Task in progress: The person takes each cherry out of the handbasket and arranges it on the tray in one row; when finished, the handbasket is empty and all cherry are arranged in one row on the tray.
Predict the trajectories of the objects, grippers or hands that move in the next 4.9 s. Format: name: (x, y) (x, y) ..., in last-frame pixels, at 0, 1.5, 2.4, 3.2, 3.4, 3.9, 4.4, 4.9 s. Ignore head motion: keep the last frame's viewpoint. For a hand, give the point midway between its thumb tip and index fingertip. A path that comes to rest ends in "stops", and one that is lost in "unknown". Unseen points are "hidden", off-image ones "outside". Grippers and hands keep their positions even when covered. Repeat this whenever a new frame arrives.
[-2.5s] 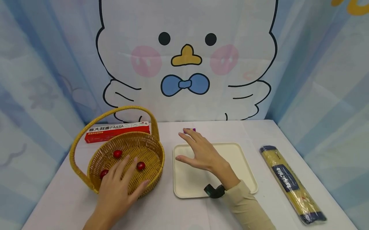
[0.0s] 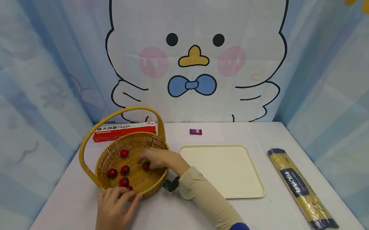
red cherry: (146, 167) (155, 154) (183, 149) (187, 151) (186, 153) stops
left hand: (140, 196) (139, 196) (140, 197) (139, 196) (139, 196) (134, 197) (127, 197) (128, 197)
right hand: (146, 165) (153, 157) (180, 151) (187, 151) (187, 153) (185, 153) (176, 147) (159, 149)

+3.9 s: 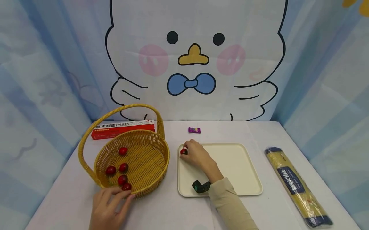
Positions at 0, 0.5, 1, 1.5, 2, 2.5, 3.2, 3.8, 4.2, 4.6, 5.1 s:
red cherry: (127, 187) (127, 187) (127, 187) (127, 187) (127, 187) (126, 188) (125, 189) (132, 180) (137, 167) (146, 158) (164, 152)
left hand: (134, 194) (126, 195) stops
right hand: (183, 151) (175, 145) (158, 147) (141, 163) (133, 176) (130, 188) (127, 190) (132, 182) (137, 167) (146, 158) (162, 154)

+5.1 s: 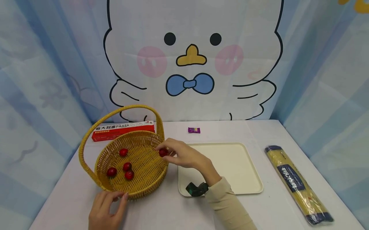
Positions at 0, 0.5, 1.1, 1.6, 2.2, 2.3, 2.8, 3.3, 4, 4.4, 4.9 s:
red cherry: (163, 152) (180, 147) (190, 147) (193, 150) stops
right hand: (162, 155) (178, 149) (190, 148) (193, 150) (193, 151) (193, 151) (195, 147) (190, 142) (168, 144) (155, 150) (142, 162)

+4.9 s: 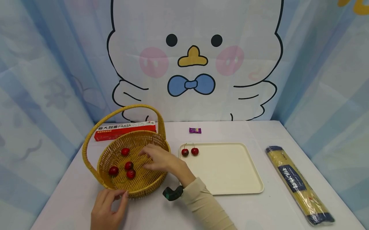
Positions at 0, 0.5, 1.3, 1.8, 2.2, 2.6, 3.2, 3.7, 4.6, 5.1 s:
red cherry: (131, 174) (131, 174) (131, 177) (132, 175) (138, 167) (147, 161) (166, 156) (183, 145) (202, 145) (205, 149)
right hand: (143, 161) (133, 169) (133, 179) (132, 178) (138, 168) (147, 162) (164, 157) (182, 147) (202, 146) (204, 149)

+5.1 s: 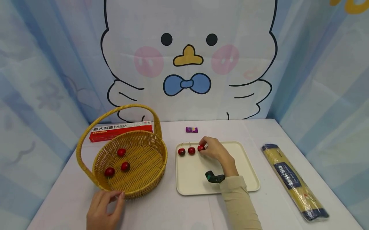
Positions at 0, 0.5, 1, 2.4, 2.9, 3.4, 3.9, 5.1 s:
right hand: (201, 148) (202, 149) (203, 145) (165, 140) (146, 151) (137, 159) (129, 165) (129, 171)

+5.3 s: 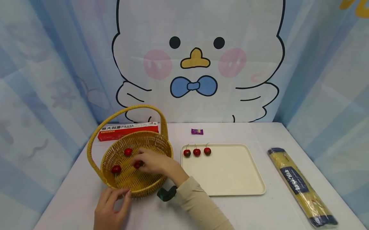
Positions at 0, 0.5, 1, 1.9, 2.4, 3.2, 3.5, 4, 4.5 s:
red cherry: (138, 164) (148, 157) (166, 153) (194, 146) (207, 144) (218, 148) stops
right hand: (137, 167) (147, 160) (165, 155) (192, 148) (205, 144) (218, 147) stops

